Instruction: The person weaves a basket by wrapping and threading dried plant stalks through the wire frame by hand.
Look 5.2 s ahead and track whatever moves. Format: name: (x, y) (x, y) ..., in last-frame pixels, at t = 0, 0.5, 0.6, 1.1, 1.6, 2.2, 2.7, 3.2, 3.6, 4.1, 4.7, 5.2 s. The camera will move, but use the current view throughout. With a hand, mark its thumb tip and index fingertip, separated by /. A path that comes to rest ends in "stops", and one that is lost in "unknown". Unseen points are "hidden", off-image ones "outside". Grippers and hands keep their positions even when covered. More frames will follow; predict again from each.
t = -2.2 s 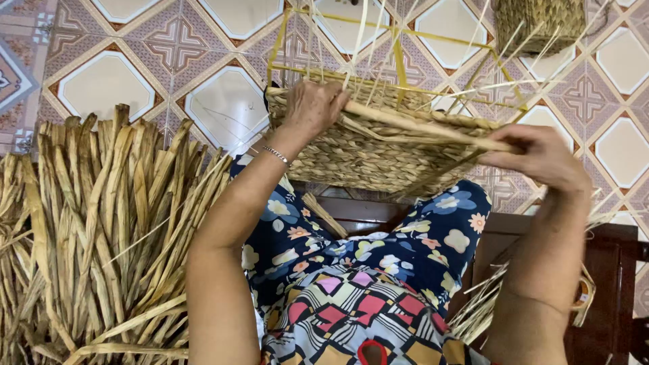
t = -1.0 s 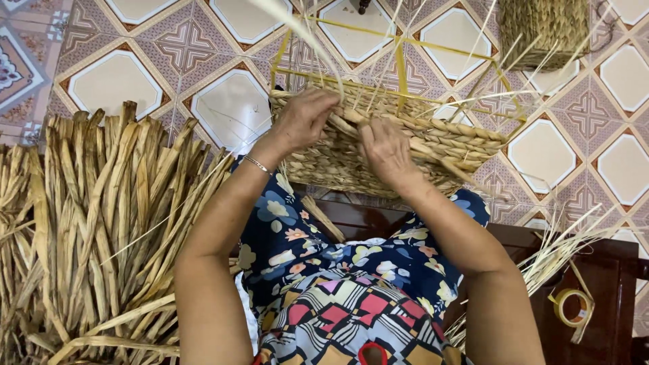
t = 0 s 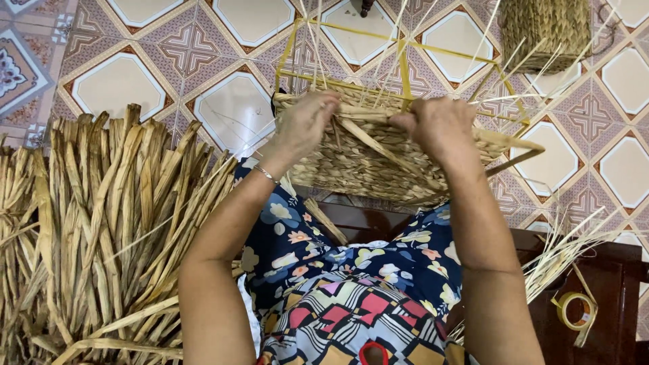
long dried plant stalk: (456, 131) (433, 131) (433, 136) (432, 152) (435, 148) (474, 134) (443, 132) (453, 132) (440, 149) (446, 156) (452, 138) (433, 154)
long dried plant stalk: (390, 154) (373, 145) (367, 141) (367, 140) (383, 141) (400, 164) (382, 153) (366, 140) (375, 139) (386, 148) (398, 159) (379, 139)
left hand: (330, 109)/(337, 106) (336, 113)/(334, 106) (336, 104)/(329, 108) (338, 102)/(346, 97) (347, 135)/(363, 100) (346, 115)/(358, 98) (356, 130)/(355, 106) (345, 102)/(342, 105) (355, 96)/(347, 84) (343, 121)/(367, 102) (355, 130)/(366, 110) (362, 102)/(362, 94)
right hand: (390, 131)/(413, 129) (352, 108)/(375, 101) (353, 113)/(373, 106) (367, 149)/(383, 141) (377, 128)/(378, 127) (417, 121)/(443, 122) (367, 119)/(384, 119) (364, 111)/(384, 122) (377, 126)/(394, 125) (399, 132)/(404, 130) (388, 122)/(402, 115) (385, 123)/(399, 120)

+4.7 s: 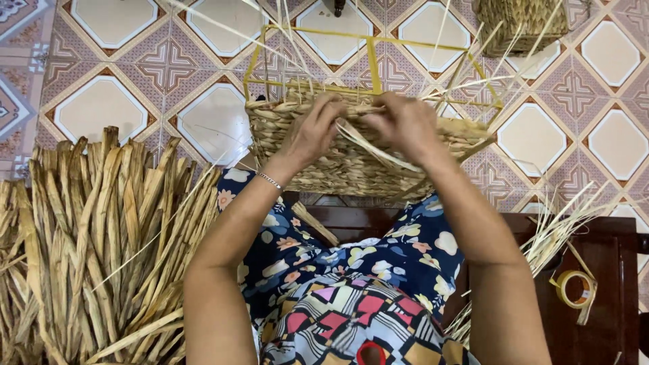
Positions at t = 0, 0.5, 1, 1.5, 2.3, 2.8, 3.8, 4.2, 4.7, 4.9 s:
woven basket with yellow wire frame: (363, 132) (361, 129) (356, 127) (359, 130) (356, 128) (355, 129) (351, 129) stops
long dried plant stalk: (431, 126) (415, 143) (395, 143) (430, 122) (423, 119) (392, 129) (399, 150) (434, 125) (453, 69) (472, 29)
long dried plant stalk: (380, 152) (360, 135) hidden hidden hidden (379, 134) (449, 131) (422, 128) (422, 125) (431, 128)
left hand: (334, 128)/(342, 108) (338, 99)/(336, 92) (340, 110)/(348, 92) (342, 120)/(349, 118) (336, 114)/(336, 112) (346, 102)/(347, 92) (336, 124)/(357, 109) (339, 112)/(340, 94) (347, 108)/(341, 99) (339, 106)/(334, 99)
right hand: (366, 117)/(379, 108) (364, 118)/(377, 113) (379, 141)/(388, 131) (376, 111)/(386, 102) (367, 114)/(386, 108) (392, 139)/(406, 130) (409, 166)/(416, 150) (521, 123)/(461, 96) (461, 69)/(464, 59) (395, 12)/outside

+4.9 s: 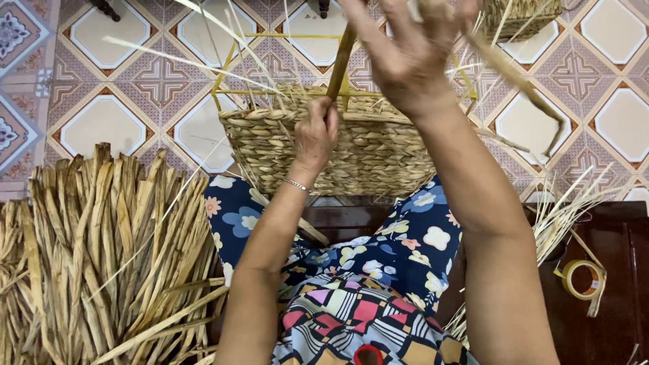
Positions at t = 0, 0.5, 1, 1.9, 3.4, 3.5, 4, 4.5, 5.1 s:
long dried plant stalk: (451, 20) (429, 65) (382, 116) (425, 172) (343, 209) (326, 198) (233, 97) (262, 93) (297, 98)
long dried plant stalk: (416, 122) (416, 122) (419, 150) (416, 150) (404, 136) (404, 137) (382, 124) (393, 116) (412, 121)
left hand: (332, 108)/(326, 102) (330, 133)/(332, 97) (336, 138)/(338, 112) (338, 103)/(338, 98) (346, 119)/(344, 121) (351, 111)/(351, 118) (316, 100)/(320, 113) (329, 102)/(335, 111) (342, 106)/(341, 112)
right hand: (362, 12)/outside (372, 105)/(359, 101) (349, 102)/(346, 110) (351, 103)/(352, 87) (378, 106)/(375, 113) (379, 107)/(375, 114) (395, 126)/(391, 132) (411, 124)/(405, 127) (413, 126)/(425, 121)

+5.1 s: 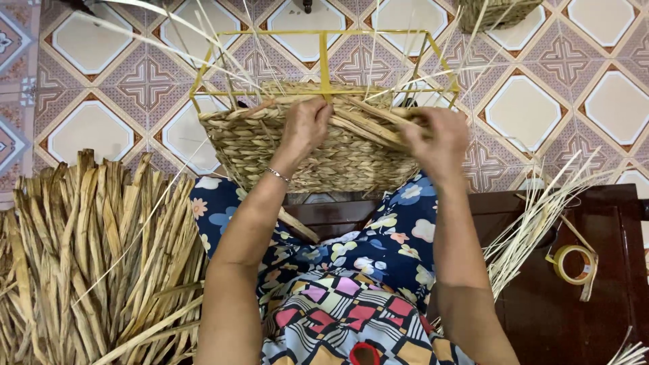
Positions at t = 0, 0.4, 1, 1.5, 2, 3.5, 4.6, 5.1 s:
long dried plant stalk: (284, 101) (281, 107) (422, 130) (398, 111) (441, 137) (395, 128) (405, 119) (414, 116)
long dried plant stalk: (396, 120) (388, 124) (387, 138) (413, 136) hidden (360, 141) hidden hidden
left hand: (330, 107)/(329, 113) (331, 103)/(323, 106) (333, 103)/(322, 115) (346, 105)/(345, 103) (326, 120)/(343, 105) (336, 105)/(332, 104) (367, 131)/(355, 117) (348, 120)/(345, 124)
right hand: (402, 124)/(413, 118) (415, 132)/(415, 143) (493, 146)/(481, 162) (367, 134)/(371, 126) (373, 123)/(377, 116) (366, 125)/(381, 122) (394, 120)/(405, 118) (367, 114)/(388, 108)

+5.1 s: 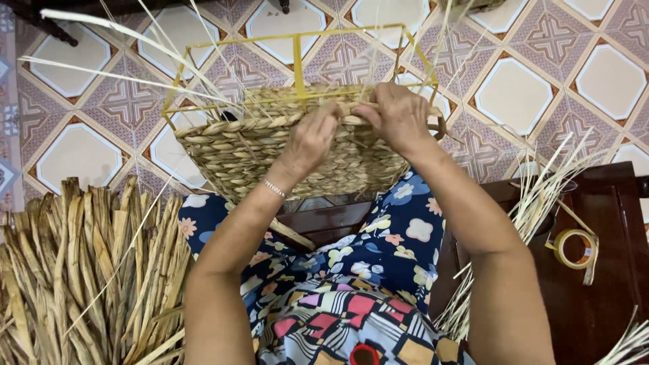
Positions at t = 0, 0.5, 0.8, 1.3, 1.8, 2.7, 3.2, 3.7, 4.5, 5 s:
long dried plant stalk: (401, 109) (388, 119) (442, 111) (439, 116) (423, 102) (411, 122) (453, 124) (429, 109) (451, 134) (440, 121)
long dried plant stalk: hidden (373, 127) (390, 129) (389, 134) (388, 139) (375, 127) (386, 130) (395, 133) (390, 126) hidden
left hand: (334, 119)/(331, 123) (342, 103)/(332, 76) (333, 100)/(333, 99) (342, 115)/(360, 102) (356, 114)/(357, 104) (348, 102)/(356, 81) (354, 131)/(378, 104) (367, 121)/(361, 116) (365, 95)/(364, 77) (378, 109)/(389, 94)
right hand: (353, 111)/(374, 103) (391, 121)/(399, 124) (421, 113)/(444, 106) (391, 122)/(397, 114) (392, 108)/(399, 106) (375, 145)/(388, 115) (394, 105)/(400, 105) (395, 102)/(402, 98) (386, 141)/(401, 116) (414, 126)/(424, 118)

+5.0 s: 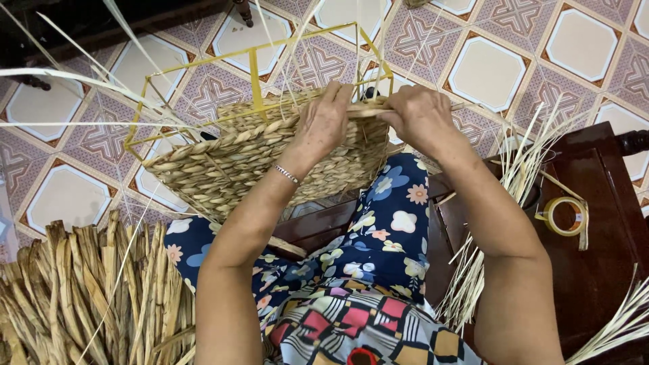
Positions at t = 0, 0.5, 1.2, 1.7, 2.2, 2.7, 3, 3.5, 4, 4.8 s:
long dried plant stalk: (406, 109) (409, 102) (428, 93) (408, 112) (426, 111) (494, 104) (481, 87) (439, 110) (420, 118) (412, 105)
long dried plant stalk: hidden hidden (372, 123) (359, 117) (378, 127) (398, 137) (398, 124) (386, 127) (374, 110) (375, 104)
left hand: (342, 108)/(350, 91) (336, 125)/(352, 98) (339, 114)/(336, 111) (340, 94)/(333, 73) (346, 106)/(358, 93) (375, 114)/(362, 107) (358, 109)/(356, 99) (342, 100)/(344, 98) (346, 77)/(340, 61) (354, 68)/(354, 61)
right hand: (381, 119)/(389, 109) (375, 94)/(379, 92) (355, 105)/(376, 98) (369, 112)/(374, 105) (388, 118)/(390, 109) (394, 87)/(408, 84) (404, 94)/(413, 91) (372, 94)/(391, 84) (382, 122)/(381, 104) (387, 106)/(390, 101)

